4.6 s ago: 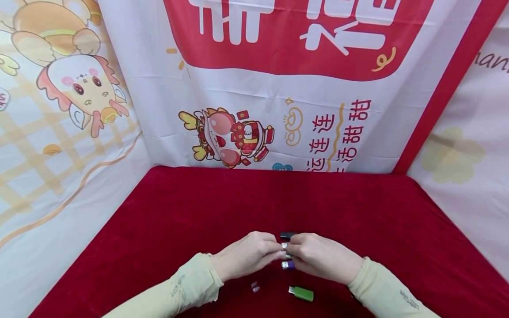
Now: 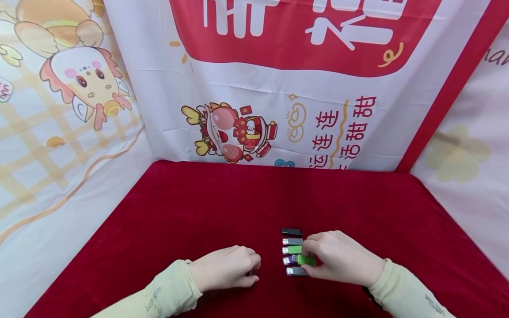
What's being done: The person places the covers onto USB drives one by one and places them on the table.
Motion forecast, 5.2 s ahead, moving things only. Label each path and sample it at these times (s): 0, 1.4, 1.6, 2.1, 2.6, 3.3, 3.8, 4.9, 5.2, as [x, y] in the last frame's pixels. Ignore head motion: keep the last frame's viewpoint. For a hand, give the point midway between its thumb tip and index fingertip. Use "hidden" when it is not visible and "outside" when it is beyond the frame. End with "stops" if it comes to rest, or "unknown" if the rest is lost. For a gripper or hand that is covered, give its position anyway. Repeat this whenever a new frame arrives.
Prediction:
green USB drive: [304, 260] [299, 253] [298, 253] [297, 252] [296, 252] [296, 253] [295, 253] [293, 254] [291, 256]
left hand: [250, 275] [279, 255] [280, 255] [279, 255] [279, 256] [282, 257] [279, 255] [279, 257] [276, 261]
right hand: [301, 264] [294, 259] stops

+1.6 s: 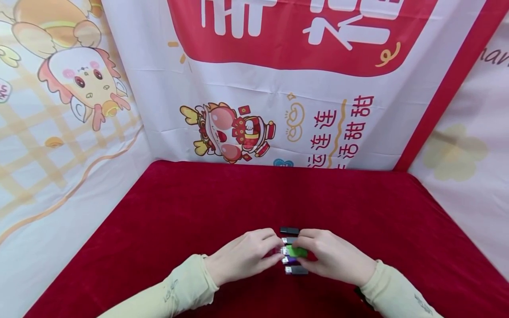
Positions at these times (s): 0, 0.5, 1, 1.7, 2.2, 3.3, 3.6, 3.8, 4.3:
green USB drive: [297, 252] [296, 251] [294, 251] [294, 252] [293, 252] [291, 253] [290, 255] [294, 261] [296, 282]
clear USB cap: [278, 251] [278, 251] [279, 251] [282, 252] [281, 252] [281, 253] [281, 255] [285, 261] [288, 283]
left hand: [278, 254] [278, 254] [277, 255] [280, 256] [277, 254] [277, 256] [274, 260] [267, 259] [263, 262]
right hand: [291, 257] [290, 256] [289, 256] [288, 258] [288, 257] [289, 257] [289, 258] [294, 266] [298, 287]

